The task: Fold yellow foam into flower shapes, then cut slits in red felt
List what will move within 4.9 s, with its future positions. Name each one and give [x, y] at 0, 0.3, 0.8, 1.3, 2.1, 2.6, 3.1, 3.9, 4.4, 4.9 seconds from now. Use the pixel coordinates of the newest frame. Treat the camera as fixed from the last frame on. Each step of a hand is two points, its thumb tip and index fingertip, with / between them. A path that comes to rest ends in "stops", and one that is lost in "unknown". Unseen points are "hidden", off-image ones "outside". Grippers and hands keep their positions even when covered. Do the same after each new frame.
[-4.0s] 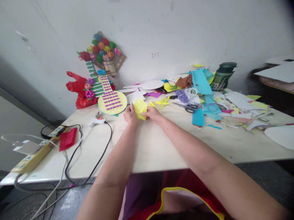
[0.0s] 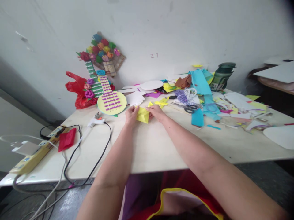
left hand: [139, 106]/[137, 112] [139, 106]/[137, 112] [141, 107]/[138, 112] [141, 107]/[139, 112] [143, 109]/[140, 111] [136, 106]/[134, 110] [139, 111]/[137, 113] [141, 110]/[140, 112] [143, 112]/[140, 113] unknown
right hand: [144, 107]/[147, 111] [145, 108]/[147, 112] [144, 108]/[146, 111] [144, 109]/[146, 112] [144, 111]/[146, 113] [143, 109]/[144, 111] [144, 116]/[144, 113] [145, 111]/[148, 112] stops

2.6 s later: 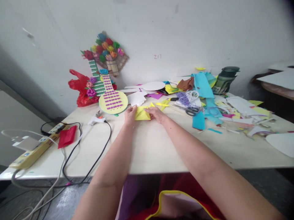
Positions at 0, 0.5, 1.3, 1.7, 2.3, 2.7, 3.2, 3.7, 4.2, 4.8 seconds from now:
left hand: [138, 106]/[135, 110] [140, 112]/[138, 113] [142, 111]/[141, 112] [144, 112]/[141, 114] unknown
right hand: [144, 109]/[145, 112] [144, 117]/[145, 113] [146, 112]/[149, 113] [148, 109]/[151, 112] [147, 110]/[152, 112] [147, 110]/[150, 112] [147, 111]/[149, 111] [147, 111]/[147, 111] [148, 111]/[147, 110] [148, 111]/[145, 109]

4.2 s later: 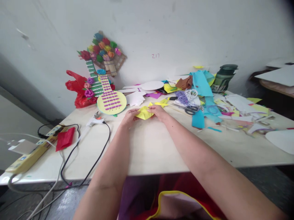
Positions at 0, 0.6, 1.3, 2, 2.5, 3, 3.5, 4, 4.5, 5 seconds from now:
left hand: [141, 112]/[143, 111] [140, 112]/[142, 109] [140, 112]/[142, 109] [142, 113]/[141, 110] [142, 113]/[141, 107] [140, 109]/[141, 109] [140, 112]/[141, 112] [141, 111]/[141, 114] [142, 113]/[140, 116] [142, 113]/[140, 116]
right hand: [147, 111]/[146, 110] [147, 110]/[144, 108] [149, 112]/[146, 109] [149, 105]/[147, 110] [146, 110]/[148, 112] stops

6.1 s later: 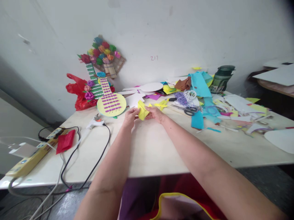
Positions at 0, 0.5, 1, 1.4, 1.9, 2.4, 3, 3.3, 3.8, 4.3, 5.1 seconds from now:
left hand: [140, 109]/[139, 112] [141, 110]/[140, 112] [142, 113]/[140, 113] [143, 115]/[140, 115] [143, 115]/[141, 115] [142, 114]/[141, 113] [140, 114]/[141, 112] [140, 114]/[141, 113] [139, 113]/[140, 111] [140, 111]/[142, 113] [141, 114]/[141, 113]
right hand: [144, 108]/[143, 112] [143, 115]/[144, 115] [145, 113]/[147, 113] [148, 105]/[147, 112] [144, 113]/[147, 115] [145, 113]/[145, 112] [147, 113]/[144, 111] [147, 110]/[146, 112] [144, 113]/[143, 111] [144, 111]/[143, 108] [144, 110]/[147, 113]

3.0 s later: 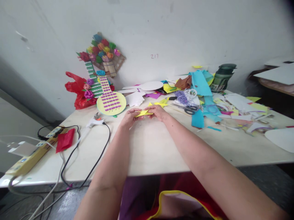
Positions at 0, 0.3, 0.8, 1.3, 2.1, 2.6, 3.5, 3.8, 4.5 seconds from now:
right hand: [148, 112]/[144, 110] [147, 109]/[146, 110] [144, 112]/[144, 110] [144, 109]/[143, 107] [144, 109]/[147, 112] [143, 112]/[147, 113] [142, 117]/[146, 117] [141, 117]/[146, 117] [142, 115]/[146, 116]

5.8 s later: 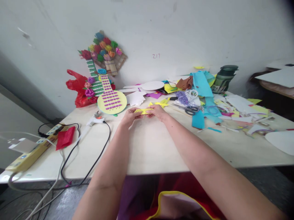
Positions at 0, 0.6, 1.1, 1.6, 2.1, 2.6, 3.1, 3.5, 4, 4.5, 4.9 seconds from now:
left hand: [142, 112]/[140, 112] [141, 112]/[141, 110] [140, 112]/[140, 110] [138, 111]/[140, 110] [139, 111]/[141, 109] [136, 106]/[138, 108] [142, 110]/[142, 114] [141, 110]/[141, 113] [140, 110]/[140, 113] [136, 109]/[136, 111] [137, 109]/[137, 111]
right hand: [145, 112]/[145, 110] [146, 111]/[145, 108] [147, 111]/[146, 109] [149, 109]/[147, 109] [145, 109]/[146, 109] [146, 109]/[147, 108] [143, 108]/[144, 108] [146, 106]/[147, 110] [144, 110]/[147, 113] [147, 110]/[145, 108] [146, 111]/[143, 108]

